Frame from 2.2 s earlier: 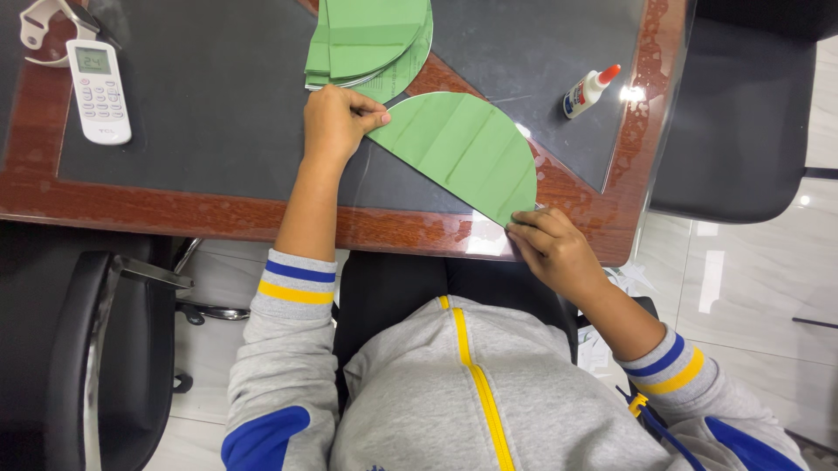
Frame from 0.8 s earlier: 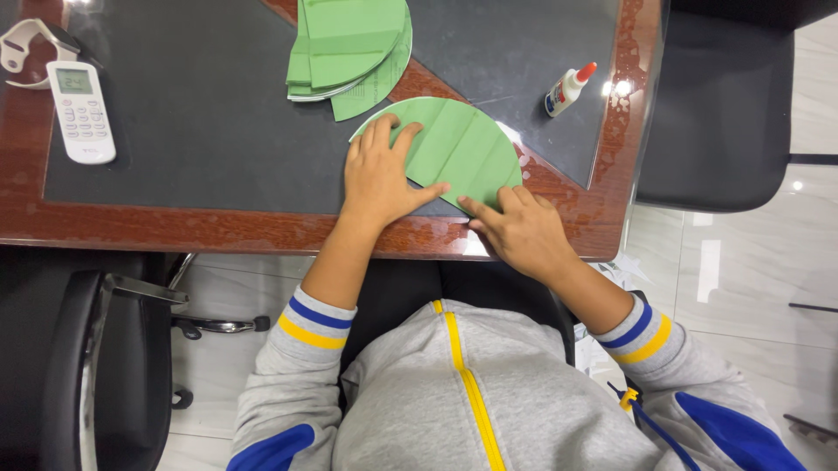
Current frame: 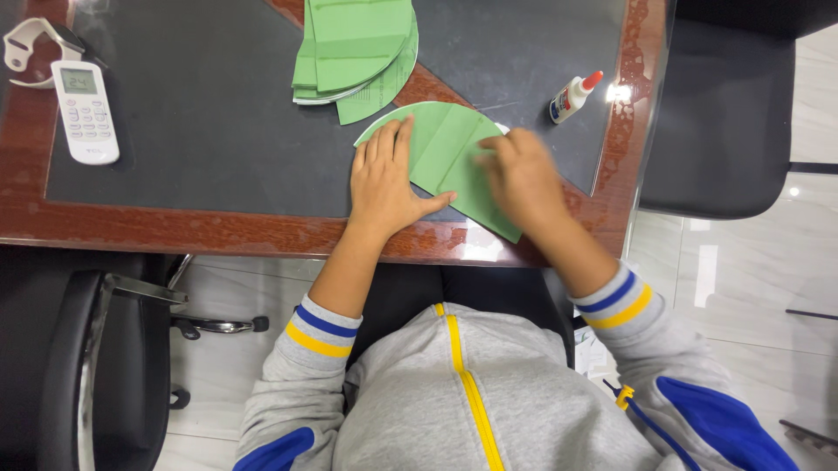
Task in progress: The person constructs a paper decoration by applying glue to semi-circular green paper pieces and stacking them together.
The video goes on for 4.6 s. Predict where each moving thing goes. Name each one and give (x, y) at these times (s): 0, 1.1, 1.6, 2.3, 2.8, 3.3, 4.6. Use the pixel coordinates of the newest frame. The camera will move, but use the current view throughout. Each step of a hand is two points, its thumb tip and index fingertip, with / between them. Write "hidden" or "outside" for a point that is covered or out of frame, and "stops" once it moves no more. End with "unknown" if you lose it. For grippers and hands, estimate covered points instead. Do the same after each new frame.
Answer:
white glue bottle with orange tip: (572, 98) (572, 98) (572, 98) (447, 108) (421, 129) (414, 134) (411, 137)
left hand: (450, 197)/(409, 118) (456, 203)/(398, 111) (455, 199)/(404, 123) (441, 187)/(402, 131) (440, 188)/(392, 129) stops
right hand: (481, 159)/(486, 148) (459, 111)/(484, 116) (568, 128)/(545, 116) (455, 104)/(451, 83) (420, 127)/(420, 110) (415, 134)/(416, 115) (413, 138)/(413, 120)

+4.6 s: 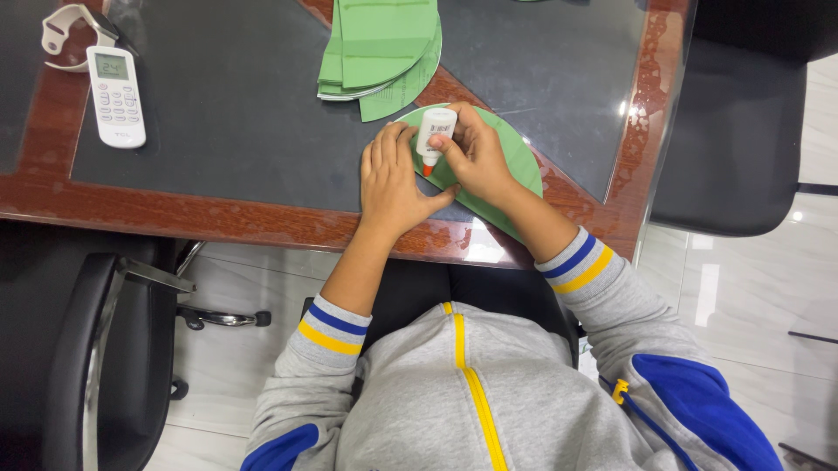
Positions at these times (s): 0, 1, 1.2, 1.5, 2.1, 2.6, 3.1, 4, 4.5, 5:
white glue bottle with orange tip: (435, 136) (463, 107) (471, 100) (486, 86) (507, 69) (517, 161) (505, 179) (504, 181) (526, 152) (550, 123)
right hand: (432, 138)/(434, 121) (459, 106)/(465, 95) (468, 96)/(475, 85) (483, 81)/(490, 70) (508, 61)/(513, 53) (519, 158)/(520, 147) (500, 182)/(508, 167) (499, 183)/(505, 170) (521, 152)/(530, 140) (545, 121)/(554, 113)

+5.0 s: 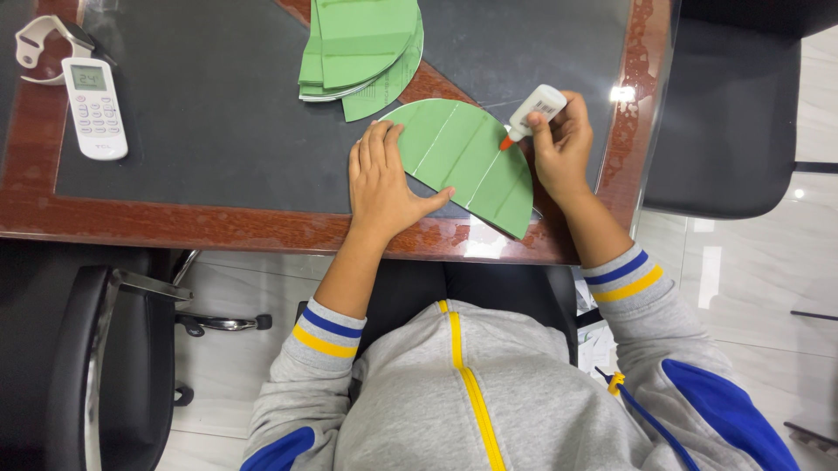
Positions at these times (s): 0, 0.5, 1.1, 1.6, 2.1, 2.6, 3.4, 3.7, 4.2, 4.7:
white glue bottle with orange tip: (534, 113) (570, 88) (575, 113) (574, 98) stops
green semicircular paper sheet: (367, 31) (367, 31) (367, 31) (365, 10) outside (330, 22) (328, 6) (341, 3) outside (441, 49)
left hand: (450, 190)/(397, 125) (450, 190)/(396, 125) (349, 104)/(308, 77) (358, 72)/(324, 85) (316, 13)/outside (305, 78)/(271, 66) (300, 5)/(278, 10) outside/(296, 9) outside (420, 86)/(366, 24)
right hand: (532, 111)/(541, 102) (581, 84)/(573, 79) (575, 112)/(539, 110) (585, 115)/(541, 114) (490, 156)/(470, 140) (486, 168)/(469, 153) (490, 182)/(476, 165) (488, 183)/(475, 168) (500, 183)/(488, 164) (531, 162)/(541, 123)

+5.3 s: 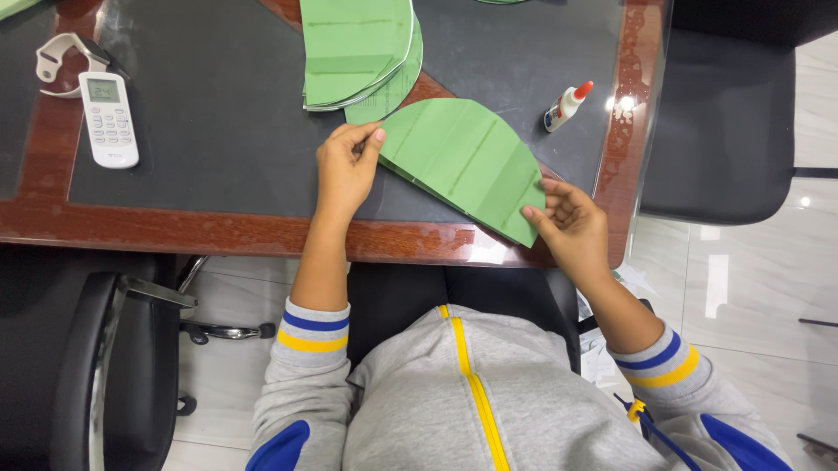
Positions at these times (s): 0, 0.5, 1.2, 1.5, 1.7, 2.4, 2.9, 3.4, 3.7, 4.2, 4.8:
left hand: (383, 131)/(380, 123) (380, 136)/(375, 130) (380, 139)/(376, 131) (379, 139)/(376, 128) (379, 139)/(375, 128) (374, 139)/(370, 131) (374, 142)/(370, 134) (374, 142)/(371, 136) (377, 145)/(380, 125) (412, 172)/(411, 156) (420, 177)/(414, 150)
right hand: (529, 210)/(540, 184) (521, 212)/(534, 185) (516, 214)/(533, 190) (515, 215)/(527, 195) (517, 222)/(505, 214) (508, 249)/(505, 234) (505, 250)/(505, 236) (505, 249)/(504, 236) (498, 248)/(499, 230) (471, 225)/(468, 211) (475, 173)/(442, 142)

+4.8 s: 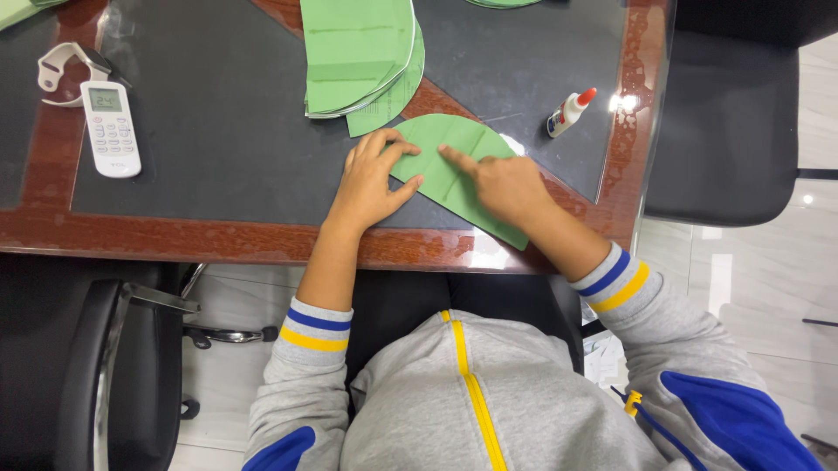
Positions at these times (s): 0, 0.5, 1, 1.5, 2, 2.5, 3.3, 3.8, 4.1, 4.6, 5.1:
white glue bottle with orange tip: (568, 114) (568, 114) (568, 114) (568, 114) (568, 114) (568, 114) (584, 200) (554, 223) (530, 211) (527, 215) (530, 218)
left hand: (421, 182)/(415, 154) (419, 180)/(427, 162) (428, 192)/(427, 163) (429, 189)/(428, 162) (444, 197)/(459, 185) (504, 241)/(501, 223) (499, 218)/(501, 189) (495, 217)/(497, 179) stops
right hand: (476, 176)/(442, 146) (470, 144)/(469, 114) (468, 192)/(498, 156) (499, 147)/(517, 139) (533, 167)/(536, 163) (566, 174)/(602, 143) (577, 218)/(583, 188) (551, 233)/(552, 207) (528, 220)/(533, 195) (524, 221)/(531, 200) (525, 224)/(532, 205)

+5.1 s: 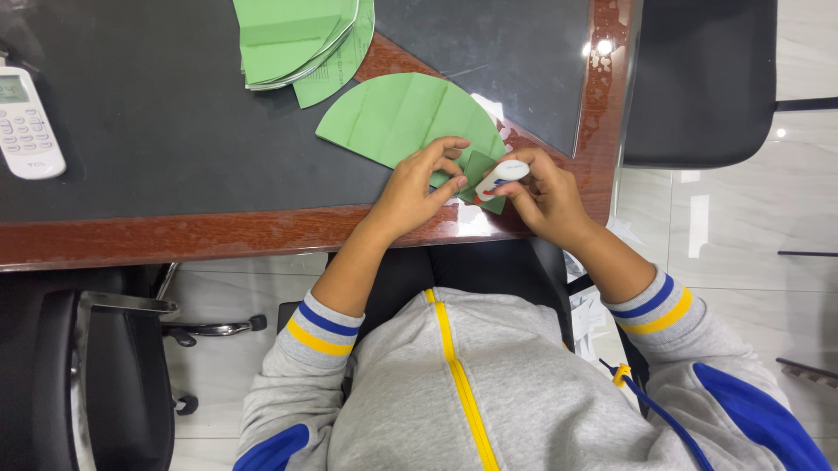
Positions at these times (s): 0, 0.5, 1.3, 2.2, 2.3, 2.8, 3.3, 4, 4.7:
white glue bottle with orange tip: (500, 179) (496, 180) (497, 181) (564, 174) (573, 166) (503, 175) (498, 183) (498, 185) (544, 188)
left hand: (465, 183)/(466, 143) (465, 183)/(466, 144) (465, 184)/(466, 144) (466, 187)/(475, 147) (467, 188)/(477, 149) (467, 183)/(470, 145) (467, 184)/(470, 145) (466, 184)/(470, 145) (470, 189)/(476, 171)
right hand: (498, 186)/(504, 164) (493, 187)/(499, 165) (494, 189)/(500, 166) (566, 179)/(574, 156) (580, 169)/(587, 147) (504, 183)/(509, 159) (493, 191)/(501, 169) (493, 192)/(500, 172) (543, 195)/(550, 173)

